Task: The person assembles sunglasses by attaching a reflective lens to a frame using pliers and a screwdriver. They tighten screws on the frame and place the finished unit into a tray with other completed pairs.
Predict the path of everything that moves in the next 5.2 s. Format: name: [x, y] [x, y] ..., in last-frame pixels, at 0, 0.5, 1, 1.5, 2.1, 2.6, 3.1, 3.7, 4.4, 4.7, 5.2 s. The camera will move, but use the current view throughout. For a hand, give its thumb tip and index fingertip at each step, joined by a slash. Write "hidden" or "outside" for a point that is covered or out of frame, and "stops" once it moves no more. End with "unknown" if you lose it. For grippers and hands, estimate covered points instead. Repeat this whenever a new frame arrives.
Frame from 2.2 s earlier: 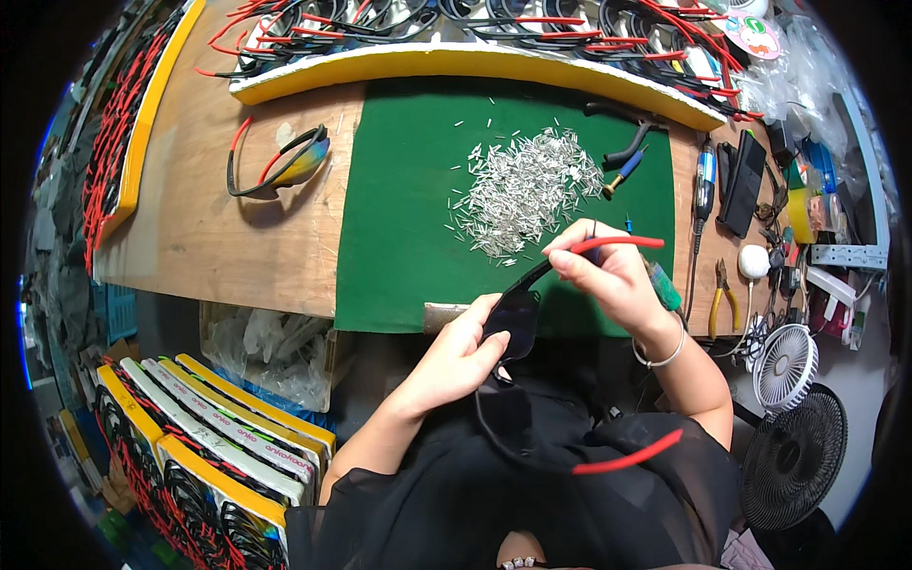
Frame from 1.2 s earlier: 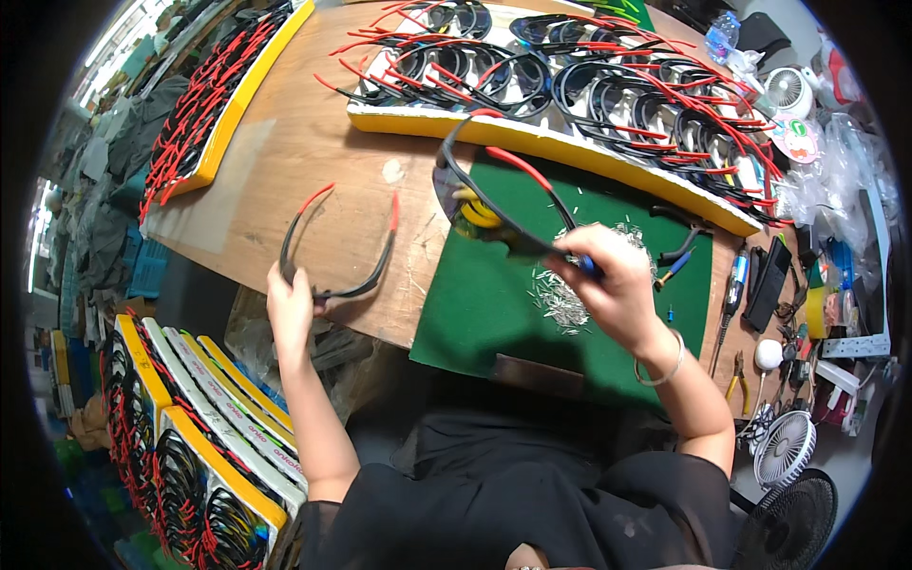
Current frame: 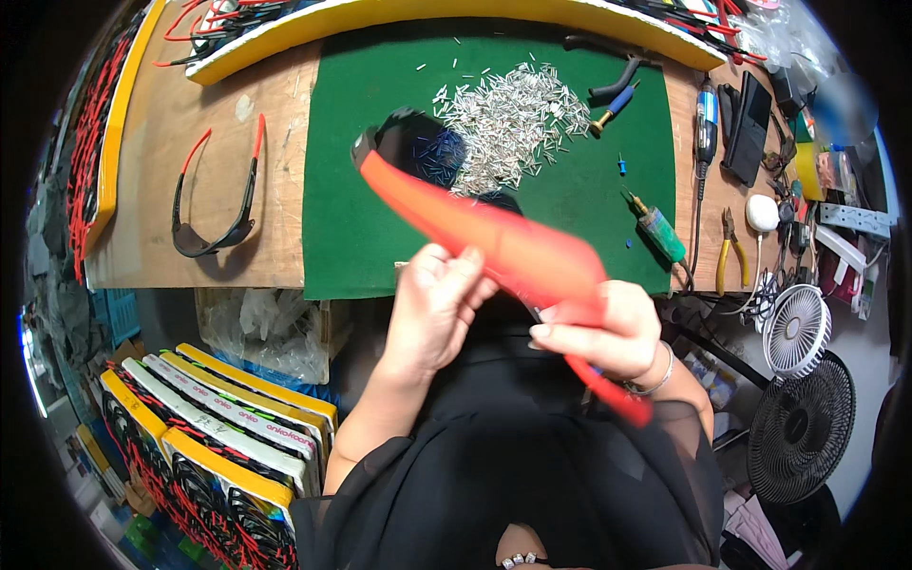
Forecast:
black sunglasses with red temple tips: [449, 182] [463, 211] [457, 223] [453, 243] [452, 256] [458, 265] [466, 275] [463, 278] [461, 284] [467, 316] [460, 267]
blue and brass screwdriver: hidden [538, 384] [590, 349] [575, 311] [575, 311] [573, 303] [572, 303] [568, 304] [563, 302] [565, 310] [588, 290]
left hand: [478, 247]/[488, 243] [531, 283]/[549, 284] [524, 294]/[543, 294] [521, 297]/[540, 306] [524, 297]/[541, 306] [526, 291]/[543, 305] [522, 288]/[542, 310] [523, 289]/[537, 313] [522, 289]/[534, 317] [520, 299]/[532, 322] [517, 287]/[531, 310]
right hand: [550, 340]/[541, 327] [529, 351]/[519, 340] [556, 350]/[558, 313] [576, 322]/[567, 292] [577, 313]/[570, 289] [564, 309]/[583, 306] [558, 300]/[564, 312] [560, 292]/[561, 320] [556, 291]/[551, 311] [569, 317]/[559, 294] [599, 287]/[592, 270]

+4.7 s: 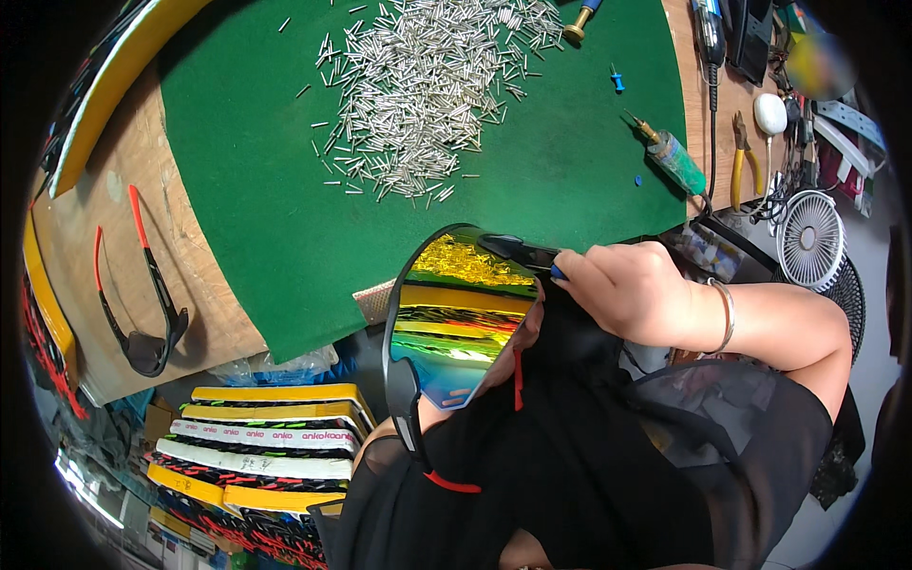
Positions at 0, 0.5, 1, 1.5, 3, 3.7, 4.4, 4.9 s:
black sunglasses with red temple tips: [456, 302] [431, 253] [412, 242] [412, 250] [409, 248] [410, 251] [410, 255] [412, 277]
blue and brass screwdriver: [570, 274] [598, 255] [510, 120] stops
blue and brass screwdriver: [584, 17] [584, 17] [584, 17] [583, 9] [588, 271] [577, 270] [572, 272] [570, 279]
right hand: [578, 286]/[561, 260] [611, 251]/[601, 234] [538, 106]/[533, 76] outside [597, 286]/[595, 270] [574, 281]/[563, 264] [566, 277]/[554, 284] [569, 290]/[558, 304]

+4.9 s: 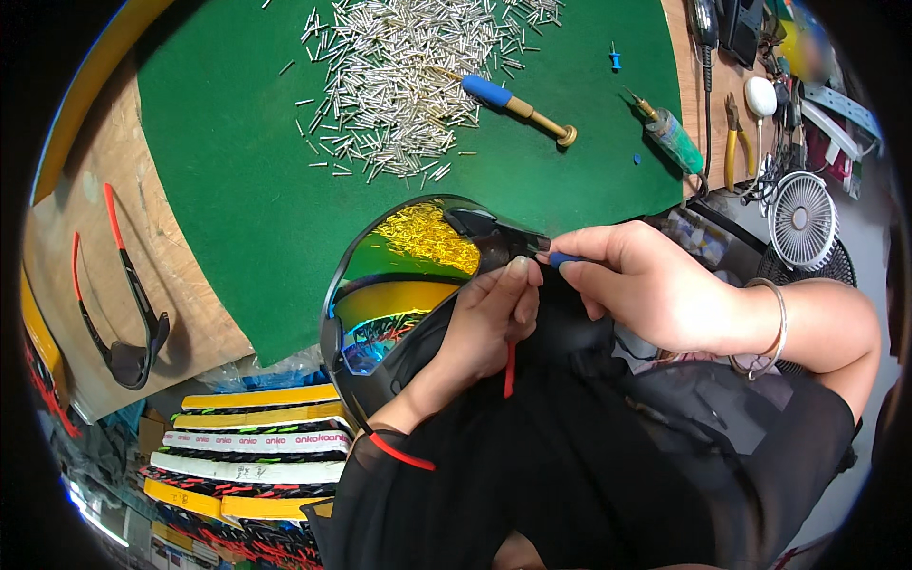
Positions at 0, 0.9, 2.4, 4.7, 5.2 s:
black sunglasses with red temple tips: [406, 268] [407, 260] [411, 247] [405, 234] [402, 235]
left hand: [516, 256]/[538, 280] [518, 252]/[526, 295] [518, 253]/[529, 281] stops
right hand: [574, 275]/[562, 290] [577, 274]/[584, 252] [581, 276]/[598, 269] stops

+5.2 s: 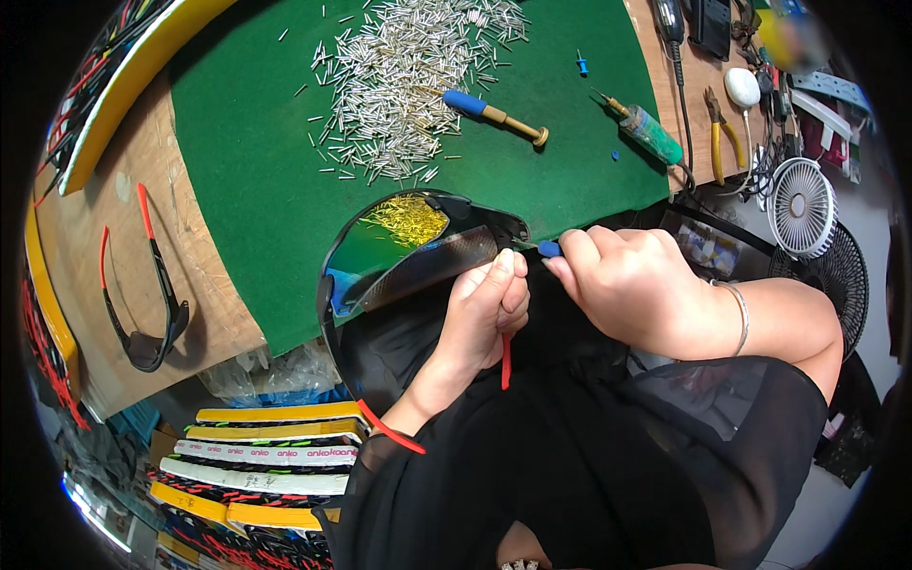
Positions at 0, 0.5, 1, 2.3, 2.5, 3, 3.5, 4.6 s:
right hand: [576, 269]/[588, 263] [570, 268]/[583, 250] [574, 264]/[588, 250] [575, 256]/[590, 245] [578, 262]/[586, 243] [583, 260]/[587, 245] [583, 259]/[590, 252] [587, 261]/[597, 252]

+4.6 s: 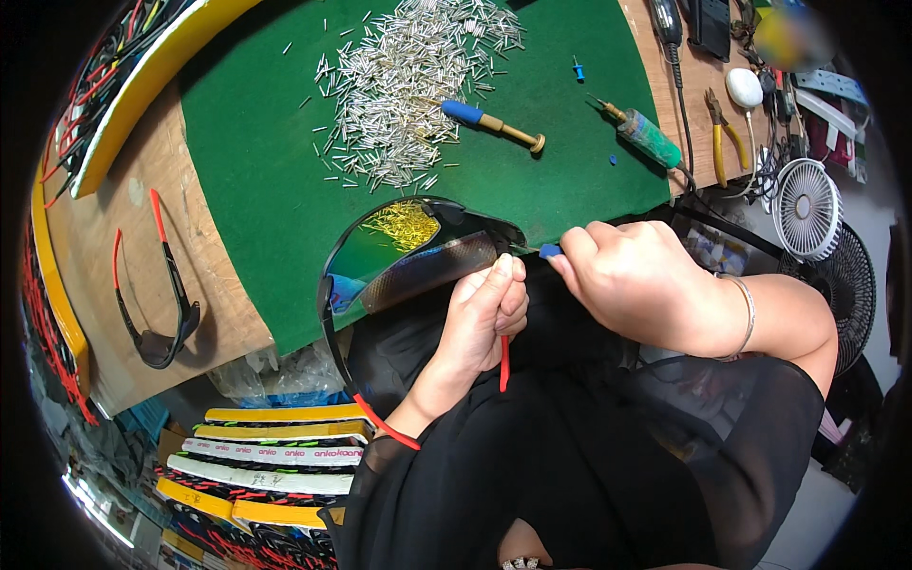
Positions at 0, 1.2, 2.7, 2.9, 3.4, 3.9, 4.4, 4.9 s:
black sunglasses with red temple tips: hidden [404, 242] [388, 278] [304, 262] [396, 309] [435, 313] [474, 329] [457, 333]
blue and brass screwdriver: [564, 252] [573, 256] [532, 31] stops
yellow-handled pliers: [720, 131] [720, 131] [714, 129] [745, 173] [535, 277] [538, 286] [565, 291] [560, 298]
right hand: [586, 265]/[594, 257] [573, 266]/[589, 248] [715, 139]/[725, 146] [720, 189]/[729, 159] [531, 299]/[524, 256] [529, 310]/[518, 277] [560, 309]/[555, 288] [564, 317]/[559, 289]

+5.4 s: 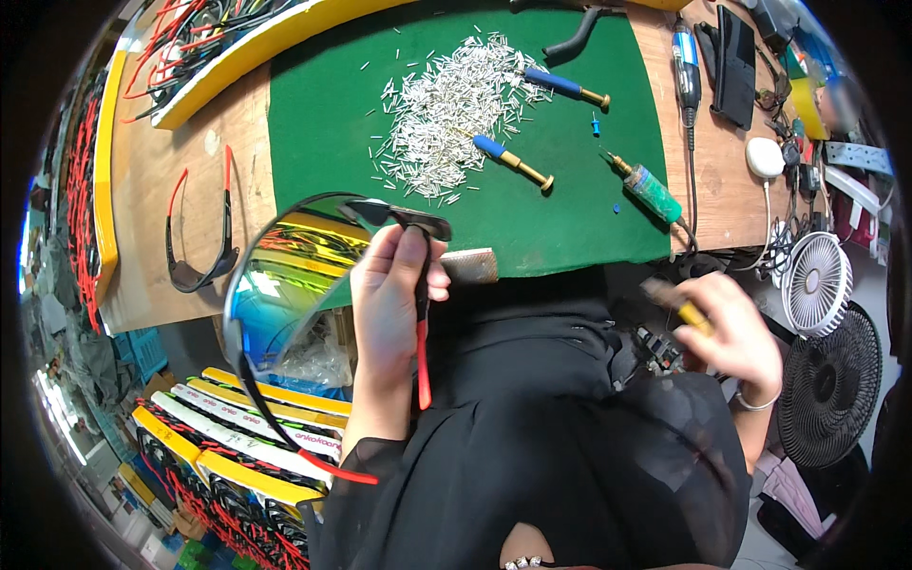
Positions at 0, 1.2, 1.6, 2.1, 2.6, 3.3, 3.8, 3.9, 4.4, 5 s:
black sunglasses with red temple tips: [302, 264] [526, 204] [514, 246] [459, 290] [333, 264] [364, 272] [357, 262] [359, 263] [352, 268] [369, 239]
yellow-handled pliers: [684, 309] [733, 204] stops
green corded electric screwdriver: [651, 194] [651, 194] [651, 194] [651, 194] [668, 210] [558, 231] [587, 227] [584, 228] [588, 222] [575, 220]
left hand: [412, 225]/[431, 235] [505, 288]/[513, 267] [502, 283]/[512, 265] [487, 274]/[509, 303] [419, 265]/[443, 277] [426, 254]/[451, 270] [434, 256]/[460, 270] [435, 256]/[462, 270] [434, 258]/[459, 273] [457, 259]/[484, 274]
right hand: [684, 332]/[688, 295] [538, 236]/[532, 238] [539, 247]/[534, 242] [562, 259]/[562, 219] [654, 221]/[661, 178] [548, 246]/[532, 196] [573, 242]/[559, 203] [572, 242]/[558, 203] [576, 237]/[556, 196] [568, 232]/[533, 194]

